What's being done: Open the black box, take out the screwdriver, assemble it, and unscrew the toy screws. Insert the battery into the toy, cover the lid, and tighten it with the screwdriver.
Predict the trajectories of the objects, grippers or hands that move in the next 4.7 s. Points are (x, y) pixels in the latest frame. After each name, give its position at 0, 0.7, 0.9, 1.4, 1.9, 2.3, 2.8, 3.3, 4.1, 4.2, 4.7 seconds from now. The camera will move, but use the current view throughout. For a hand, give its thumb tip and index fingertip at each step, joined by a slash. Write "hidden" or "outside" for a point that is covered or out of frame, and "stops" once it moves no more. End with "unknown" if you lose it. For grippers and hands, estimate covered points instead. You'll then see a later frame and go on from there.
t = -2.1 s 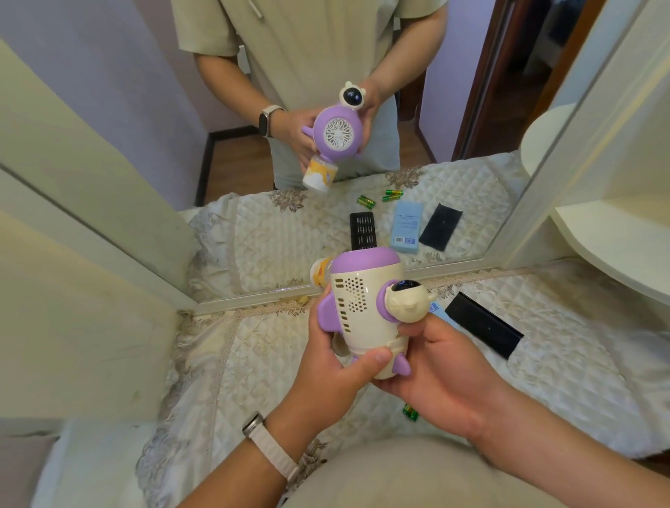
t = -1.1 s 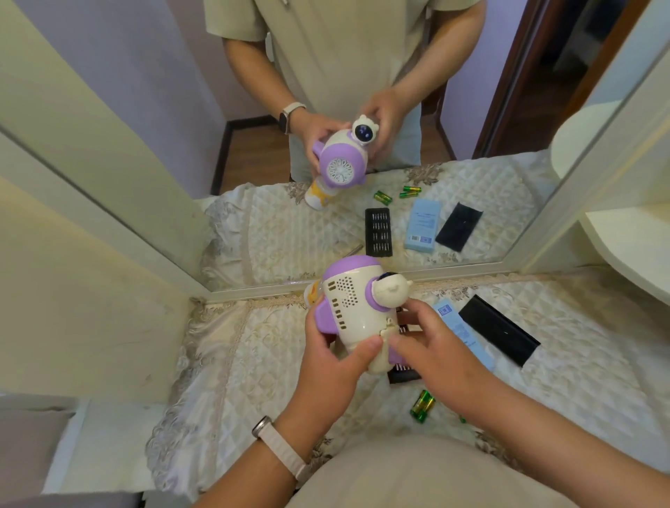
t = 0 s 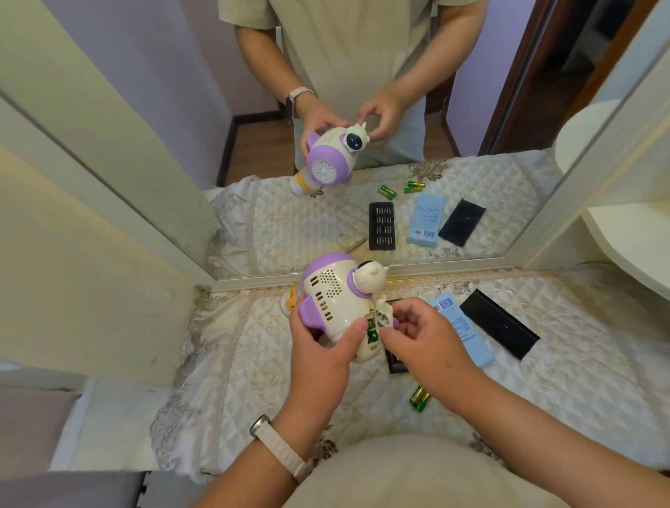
white and purple bubble gun toy: (337, 297) (259, 330) (250, 327) (268, 304) (340, 292) (403, 275) (407, 265) (382, 274) (387, 269) (387, 269) (403, 278)
small white battery cover: (384, 313) (343, 315) (331, 314) (329, 320) stops
bunch of green and gold batteries: (372, 331) (275, 350) (261, 346) (276, 325) (329, 323) (375, 322) (439, 319) (421, 329) (422, 322) (421, 322) (428, 324)
left hand: (361, 326)/(325, 294) (263, 346)/(242, 328) (251, 342)/(229, 324) (267, 319)/(247, 299) (362, 342)/(319, 274) (424, 340)/(403, 251) (437, 320)/(409, 242) (407, 332)/(381, 254) (428, 317)/(375, 239) (427, 316)/(377, 240) (421, 330)/(400, 255)
right hand: (379, 332)/(379, 314) (332, 317)/(338, 325) (322, 318)/(326, 321) (308, 310)/(309, 315) (366, 293)/(348, 298) (426, 284)/(393, 284) (431, 292)/(406, 294) (411, 298)/(394, 301) (409, 300)/(399, 301) (407, 300)/(397, 300) (414, 289)/(395, 284)

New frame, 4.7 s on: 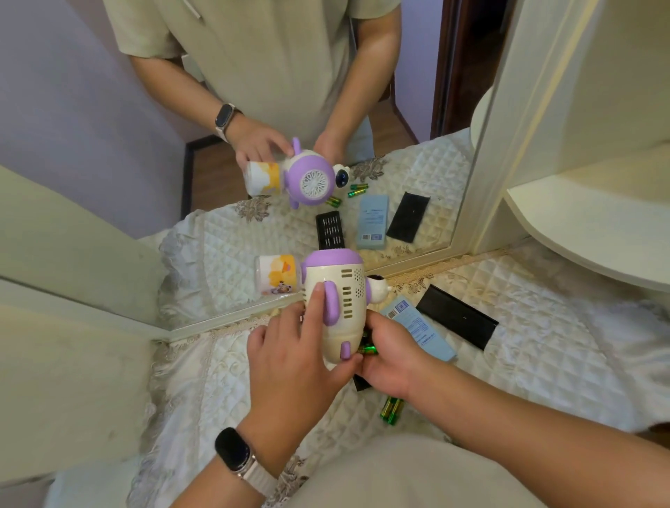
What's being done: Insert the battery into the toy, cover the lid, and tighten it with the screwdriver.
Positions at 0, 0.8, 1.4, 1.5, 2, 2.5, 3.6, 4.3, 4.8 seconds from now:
white and purple bubble gun toy: (336, 301) (289, 333) (269, 363) (269, 363) (267, 357) stops
bunch of green and gold batteries: (367, 345) (373, 361) (394, 388) (398, 390) (460, 378) (502, 352) (500, 377) (444, 390) (402, 410)
light blue cardboard box: (419, 329) (419, 329) (419, 329) (419, 329) (419, 329) (420, 340) (431, 366) (384, 377) (364, 390)
left hand: (354, 357)/(315, 287) (319, 369)/(268, 333) (298, 392)/(261, 380) (293, 394)/(260, 384) (378, 378)/(365, 367) (432, 307)/(392, 313) (463, 400)/(435, 330) (388, 412)/(382, 337) (353, 427)/(357, 357)
right hand: (347, 311)/(328, 310) (363, 344)/(361, 346) (380, 365)/(387, 370) (383, 366)/(392, 371) (441, 352)/(443, 359) (482, 325)/(486, 333) (454, 338)/(470, 360) (402, 375)/(411, 373) (371, 401)/(385, 403)

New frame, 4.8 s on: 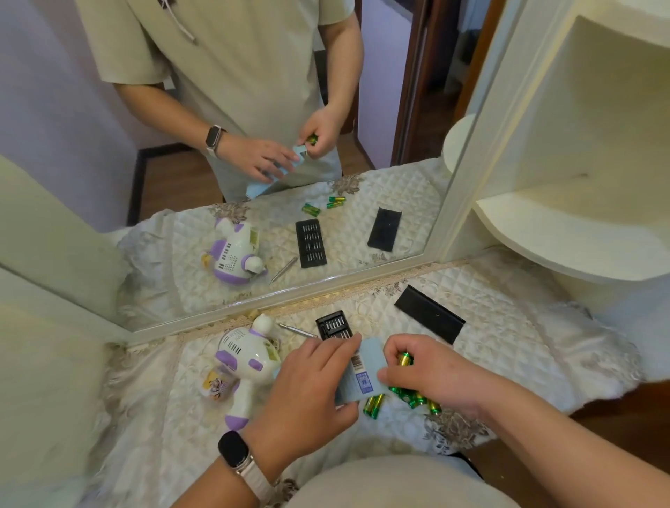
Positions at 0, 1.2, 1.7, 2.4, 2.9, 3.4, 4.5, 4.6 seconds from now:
bunch of green and gold batteries: (406, 379) (378, 344) (383, 341) (384, 360) hidden hidden hidden hidden
light blue cardboard box: (361, 372) (350, 368) (351, 367) (361, 373) (359, 380) (365, 355) (447, 309) (444, 309)
left hand: (356, 405)/(359, 337) (367, 394)/(349, 332) (366, 398)/(343, 338) (374, 402)/(352, 342) (372, 405)/(357, 352) (381, 381)/(355, 317) (465, 334)/(433, 281) (462, 335)/(428, 281)
right hand: (376, 374)/(390, 373) (354, 327)/(358, 331) (358, 331)/(354, 334) (374, 306)/(374, 319) (353, 336)/(361, 346) (355, 359)/(358, 337) (466, 291)/(468, 289) (462, 292)/(465, 291)

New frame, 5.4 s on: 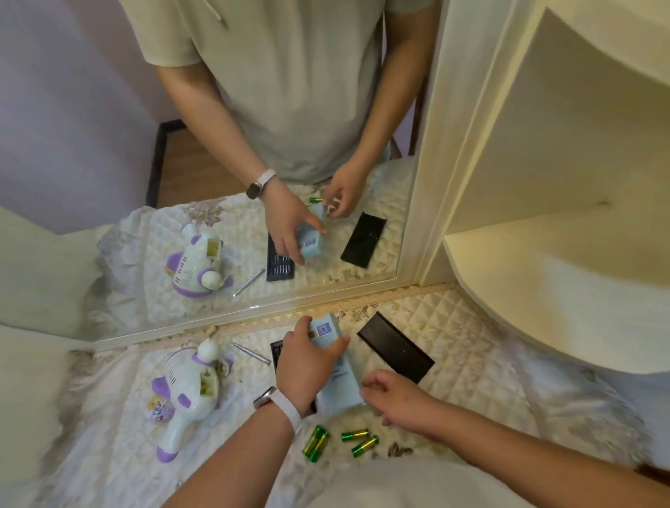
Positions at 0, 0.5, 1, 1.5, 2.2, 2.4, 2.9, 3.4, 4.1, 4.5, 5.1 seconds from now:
pair of green and gold batteries: (316, 443) (316, 443) (316, 443) (318, 438) (289, 457) (271, 458) (237, 418) (244, 410) (240, 415) (236, 415) (243, 429)
left hand: (349, 334)/(312, 313) (350, 334)/(319, 313) (324, 377)/(314, 356) (324, 444)/(312, 446) (292, 469)/(301, 453) (273, 474)/(284, 463) (231, 434)/(234, 422) (234, 419)/(238, 408) (226, 420)/(221, 416) (233, 425)/(225, 419) (230, 448)/(247, 440)
right hand: (359, 389)/(358, 390) (356, 384)/(352, 385) (363, 394)/(366, 386) (356, 449)/(354, 442) (288, 470)/(286, 460) (255, 479)/(259, 465) (221, 433)/(227, 430) (244, 420)/(236, 418) (236, 420)/(234, 421) (229, 424)/(221, 421) (224, 446)/(228, 433)

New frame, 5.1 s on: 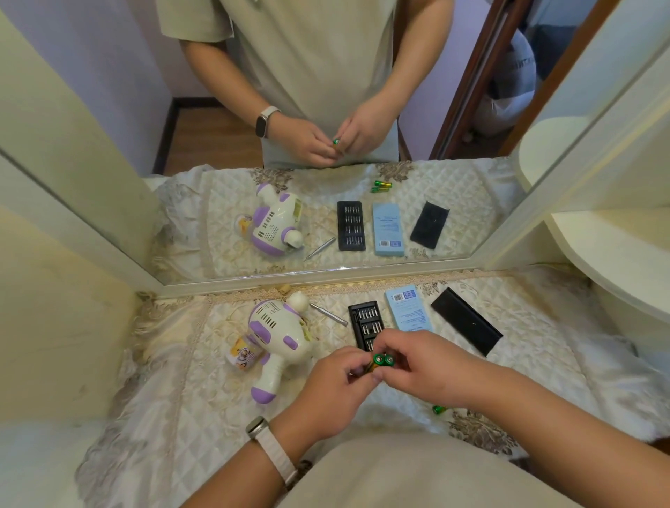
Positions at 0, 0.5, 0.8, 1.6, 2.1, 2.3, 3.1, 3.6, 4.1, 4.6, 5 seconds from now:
white and purple bubble gun toy: (281, 330) (281, 330) (279, 328) (301, 348) (302, 377) (311, 378) (360, 363) (369, 349) (365, 338) (384, 318) (398, 299)
pair of green and gold batteries: (381, 361) (368, 350) (363, 347) (350, 358) (323, 406) (331, 410) (370, 384) (380, 366) (376, 351) (397, 327) (417, 316)
green and gold battery: (432, 396) (432, 396) (432, 396) (432, 396) (432, 396) (432, 396) (432, 396) (432, 395) (427, 399) (446, 348) (451, 316)
left hand: (384, 372)/(378, 375) (311, 340)/(303, 324) (297, 325)/(262, 333) (304, 371)/(302, 357) (302, 412)/(307, 403) (317, 420)/(316, 397) (361, 386)/(363, 377) (371, 367)/(371, 360) (364, 349)/(367, 346) (391, 326)/(387, 328) (405, 322)/(401, 311)
right hand: (374, 372)/(374, 362) (362, 350)/(367, 345) (358, 347)/(364, 343) (347, 357)/(346, 350) (320, 424)/(322, 399) (324, 429)/(323, 398) (451, 414)/(443, 392) (451, 401)/(440, 390) (429, 404)/(429, 399) (443, 355)/(438, 347) (444, 324)/(443, 313)

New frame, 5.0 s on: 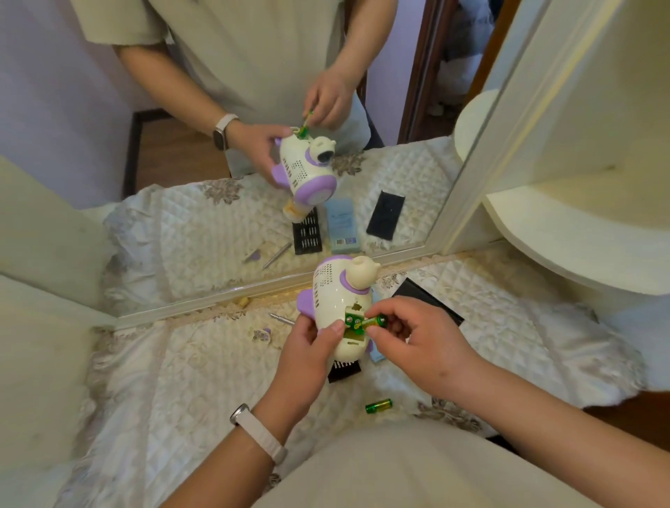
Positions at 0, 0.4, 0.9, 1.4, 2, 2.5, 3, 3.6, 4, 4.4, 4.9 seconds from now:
white and purple bubble gun toy: (342, 302) (308, 314) (312, 322) (304, 325) (300, 326) (294, 323) (302, 328) (297, 331) (219, 342) (189, 346) (192, 339)
pair of green and gold batteries: (354, 319) (327, 333) (334, 346) (320, 344) (316, 343) (311, 339) (318, 342) (314, 345) (230, 349) (200, 354) (203, 346)
green and gold battery: (372, 322) (334, 347) (327, 366) (319, 364) (315, 361) (308, 358) (309, 360) (310, 363) (225, 360) (192, 358) (193, 352)
green and gold battery: (379, 405) (379, 405) (379, 405) (376, 409) (366, 383) (332, 352) (315, 359) (308, 361) (224, 363) (196, 366) (198, 357)
left hand: (341, 328)/(338, 317) (317, 343)/(304, 318) (325, 355)/(308, 322) (317, 351)/(298, 328) (301, 347)/(295, 331) (293, 343)/(290, 327) (303, 347)/(300, 334) (297, 351)/(296, 336) (213, 354)/(224, 349) (180, 361)/(196, 358) (184, 353)/(202, 347)
right hand: (368, 330)/(362, 320) (339, 348)/(331, 336) (342, 370)/(337, 363) (380, 418)/(377, 406) (368, 389)/(354, 376) (329, 359)/(328, 350) (313, 364)/(309, 357) (312, 369)/(305, 358) (290, 354)/(292, 342) (259, 343)/(264, 326) (262, 335)/(264, 328)

